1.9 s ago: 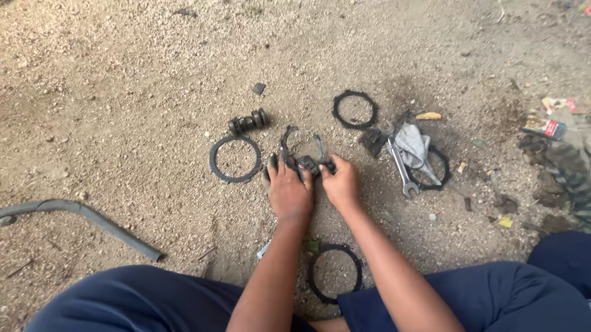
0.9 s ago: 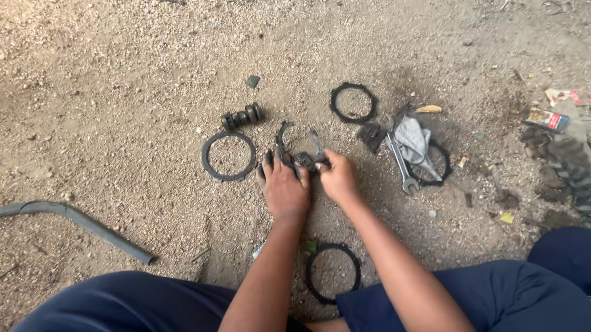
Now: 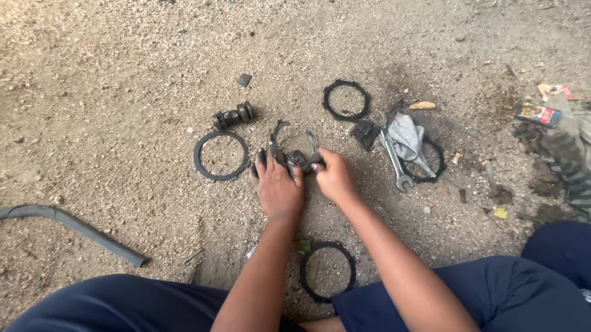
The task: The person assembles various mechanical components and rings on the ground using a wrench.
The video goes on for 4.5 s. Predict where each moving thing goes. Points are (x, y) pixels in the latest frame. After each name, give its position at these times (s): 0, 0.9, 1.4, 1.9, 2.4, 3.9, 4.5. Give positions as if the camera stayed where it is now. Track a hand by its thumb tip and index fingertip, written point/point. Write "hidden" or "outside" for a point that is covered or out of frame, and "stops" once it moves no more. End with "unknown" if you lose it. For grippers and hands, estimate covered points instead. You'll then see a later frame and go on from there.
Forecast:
metal shift fork assembly with curved prongs: (295, 154) (291, 161) (285, 165) (285, 165) (287, 159) stops
left hand: (296, 166)/(274, 153) (297, 171)/(254, 160) (267, 164)/(261, 164) (274, 164)/(269, 167) (275, 163)/(271, 166) (276, 160)/(260, 157) (278, 160)/(261, 159)
right hand: (317, 166)/(315, 159) (308, 168)/(308, 158) (312, 167)/(314, 165) (308, 166)/(313, 156) (308, 166)/(310, 158) (309, 168)/(308, 164) (306, 172)/(309, 168)

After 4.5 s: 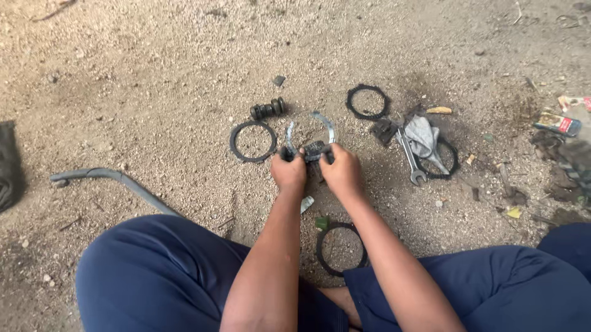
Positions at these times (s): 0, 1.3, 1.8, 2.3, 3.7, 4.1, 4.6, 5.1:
left hand: (301, 151)/(286, 150) (315, 152)/(305, 146) (311, 150)/(306, 153) (310, 150)/(300, 159) (312, 149)/(303, 151) stops

